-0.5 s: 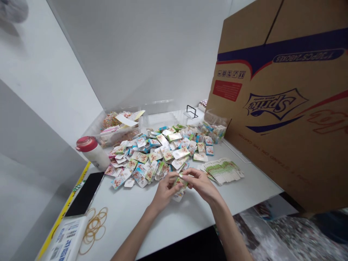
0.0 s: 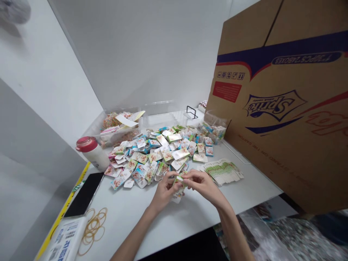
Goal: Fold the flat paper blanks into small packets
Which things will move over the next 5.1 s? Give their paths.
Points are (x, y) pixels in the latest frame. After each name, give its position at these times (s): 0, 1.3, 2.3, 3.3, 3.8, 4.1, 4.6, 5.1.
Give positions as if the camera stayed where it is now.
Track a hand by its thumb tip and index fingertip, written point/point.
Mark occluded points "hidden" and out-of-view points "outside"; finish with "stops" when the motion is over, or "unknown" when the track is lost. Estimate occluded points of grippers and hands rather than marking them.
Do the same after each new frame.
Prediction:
green and white paper packet: hidden hidden hidden (224, 172) (170, 176) (173, 181) (176, 183) (179, 188)
left hand: (180, 184)/(178, 176) (180, 183)/(176, 179) (176, 178)/(174, 176) (173, 174)/(176, 175) (170, 174)/(176, 169) (176, 181)/(180, 182) (183, 196)/(183, 197) (188, 201)/(185, 196)
right hand: (184, 180)/(183, 184) (183, 180)/(183, 181) (181, 182)/(182, 184) (237, 171)/(236, 169) (176, 188)/(171, 182) (178, 177)/(176, 176) (178, 181)/(178, 187) (181, 184)/(181, 192)

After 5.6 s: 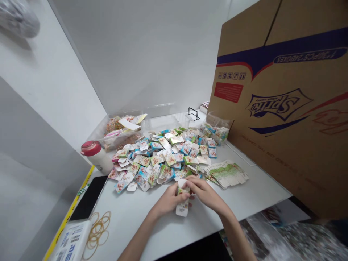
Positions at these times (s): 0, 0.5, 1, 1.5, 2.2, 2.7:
green and white paper packet: (183, 196) (182, 191) (182, 195) (181, 195) (179, 196) (187, 181)
left hand: (190, 195)/(191, 189) (188, 191)/(178, 179) (187, 191)/(182, 189) (187, 191)/(180, 184) (184, 188)/(179, 186) (176, 171)/(176, 165)
right hand: (186, 182)/(186, 192) (188, 182)/(185, 179) (187, 182)/(186, 187) (186, 186)/(184, 189) (185, 188)/(184, 191) (198, 173)/(197, 165)

